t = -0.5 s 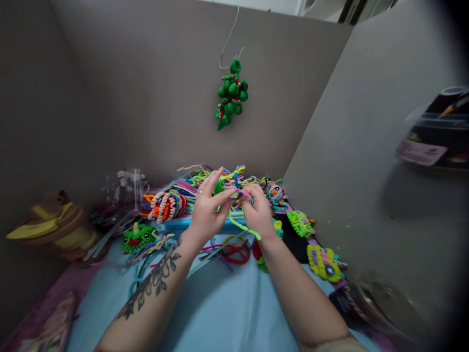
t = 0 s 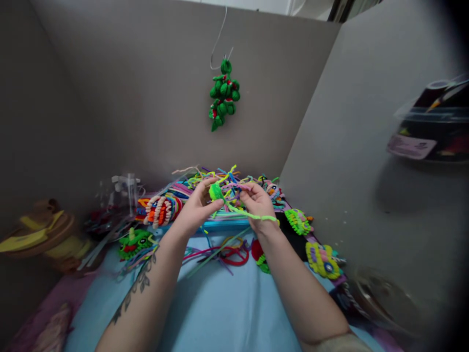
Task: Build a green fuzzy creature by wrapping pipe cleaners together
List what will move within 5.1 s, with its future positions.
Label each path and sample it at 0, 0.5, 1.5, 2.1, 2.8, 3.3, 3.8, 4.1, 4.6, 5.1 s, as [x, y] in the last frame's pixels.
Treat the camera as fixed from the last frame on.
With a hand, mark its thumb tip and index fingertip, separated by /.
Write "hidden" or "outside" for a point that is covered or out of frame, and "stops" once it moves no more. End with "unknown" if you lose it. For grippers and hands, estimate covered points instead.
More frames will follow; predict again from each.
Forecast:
left hand: [225, 200]/[219, 181] [220, 194]/[211, 178] [229, 199]/[227, 195] [233, 205]/[229, 189] [221, 200]/[219, 185] [222, 202]/[223, 186] [223, 204]/[225, 188] [225, 203]/[224, 188] [226, 202]/[223, 187] [222, 193]/[214, 182]
right hand: [239, 190]/[240, 190] [236, 197]/[240, 185] [234, 196]/[233, 198] [234, 196]/[232, 200] [240, 192]/[240, 195] [243, 194]/[234, 192] [235, 199]/[233, 199] [233, 201]/[225, 196] [239, 195]/[232, 191] [240, 197]/[233, 192]

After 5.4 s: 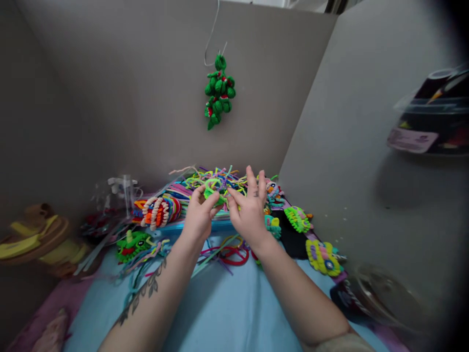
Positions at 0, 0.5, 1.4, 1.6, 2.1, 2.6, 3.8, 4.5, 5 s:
green pipe cleaner creature: [215, 193] [218, 193] [205, 189] [214, 191] [213, 191] [212, 190] [224, 195] [235, 195] [227, 198]
left hand: [221, 192]/[211, 186] [225, 194]/[214, 187] [211, 188]/[201, 179] [221, 196]/[211, 182] [222, 195]/[210, 182] [218, 196]/[212, 178] [229, 208]/[227, 183] stops
right hand: [231, 197]/[226, 192] [233, 197]/[229, 199] [235, 199]/[231, 202] [232, 199]/[227, 194] [232, 202]/[221, 199] [244, 193]/[234, 190] [234, 199]/[234, 197] [245, 186]/[245, 197] [233, 196]/[235, 205]

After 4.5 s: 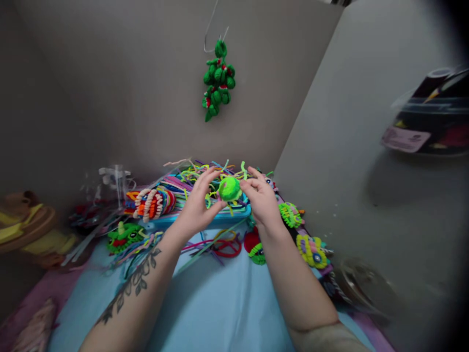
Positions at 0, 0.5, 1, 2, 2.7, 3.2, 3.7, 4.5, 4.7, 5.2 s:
green pipe cleaner creature: [230, 189] [222, 192] [231, 184] [218, 192] [215, 193] stops
left hand: [225, 202]/[224, 173] [226, 201]/[224, 177] [224, 197]/[216, 172] [226, 199]/[223, 179] [226, 201]/[220, 180] [224, 200]/[220, 177] [225, 204]/[219, 179] [229, 206]/[222, 187] [228, 207]/[224, 189] [219, 203]/[221, 184]
right hand: [240, 180]/[240, 191] [228, 190]/[229, 199] [242, 178]/[237, 183] [225, 193]/[225, 201] [234, 194]/[222, 192] [230, 195]/[219, 191] [231, 203]/[221, 189] [229, 196]/[221, 198] stops

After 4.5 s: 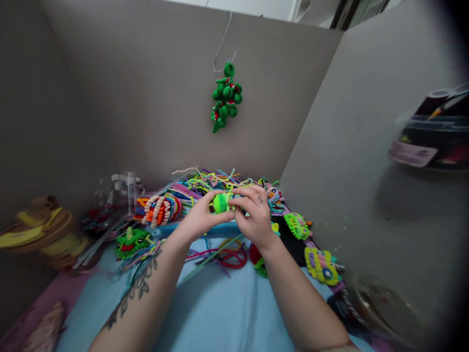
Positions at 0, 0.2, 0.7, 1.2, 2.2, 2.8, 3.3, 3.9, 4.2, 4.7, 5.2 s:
green pipe cleaner creature: [222, 202] [220, 204] [221, 203] [219, 201] [221, 200] [225, 194] [226, 194] [223, 202] [227, 200] stops
left hand: [235, 215]/[228, 195] [234, 216]/[230, 197] [225, 211]/[227, 192] [228, 211]/[224, 192] [230, 210]/[230, 191] [227, 199]/[224, 191] [221, 199]/[221, 201] [215, 198]/[215, 201] [218, 201]/[219, 204] [217, 202]/[218, 207] [224, 201]/[225, 206]
right hand: [236, 205]/[228, 206] [235, 208]/[227, 212] [233, 207]/[228, 210] [233, 200]/[231, 196] [230, 202]/[230, 204] [231, 200]/[229, 201] [230, 199]/[228, 200] [227, 202]/[228, 205] [229, 198]/[233, 205] [230, 198]/[235, 205] [232, 199]/[238, 206]

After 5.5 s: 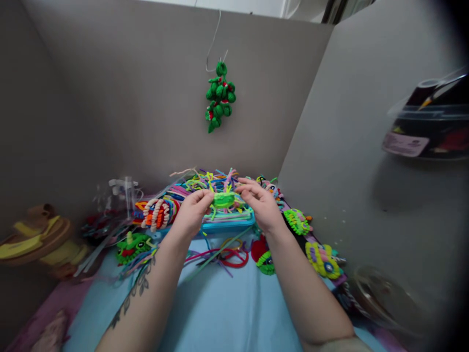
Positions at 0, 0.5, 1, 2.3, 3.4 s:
green pipe cleaner creature: [224, 198] [221, 197] [227, 198] [227, 200] [235, 190]
left hand: [217, 194]/[213, 203] [211, 193]/[216, 192] [220, 195]/[218, 199] [221, 199]/[208, 197] [234, 212]/[231, 195]
right hand: [241, 190]/[235, 193] [233, 206]/[241, 191] [229, 205]/[229, 200] unknown

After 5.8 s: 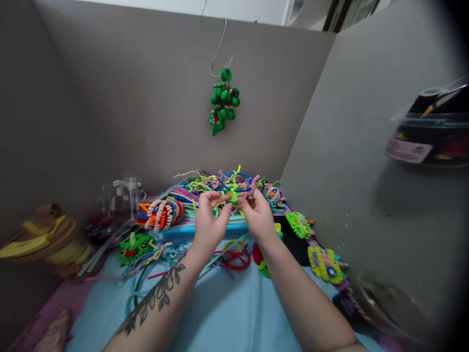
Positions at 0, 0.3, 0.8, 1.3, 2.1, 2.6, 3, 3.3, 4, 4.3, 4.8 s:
green pipe cleaner creature: [234, 195] [230, 194] [230, 193] [234, 191] [231, 195] [229, 198] [230, 202] [226, 201] [228, 201] [221, 194] [226, 196]
left hand: [230, 205]/[220, 197] [227, 202]/[217, 199] [228, 202]/[219, 195] [231, 204]/[219, 197] [224, 202]/[226, 204] [223, 200]/[224, 198] [224, 203]/[224, 209] [217, 199]/[218, 205] unknown
right hand: [238, 196]/[239, 196] [232, 201]/[233, 192] [230, 203]/[230, 199] [234, 202]/[232, 199] [234, 199]/[235, 203] [232, 199]/[234, 206] [231, 204]/[235, 211] [240, 196]/[234, 198] [236, 198]/[235, 194] [241, 194]/[244, 184] [243, 193]/[239, 188]

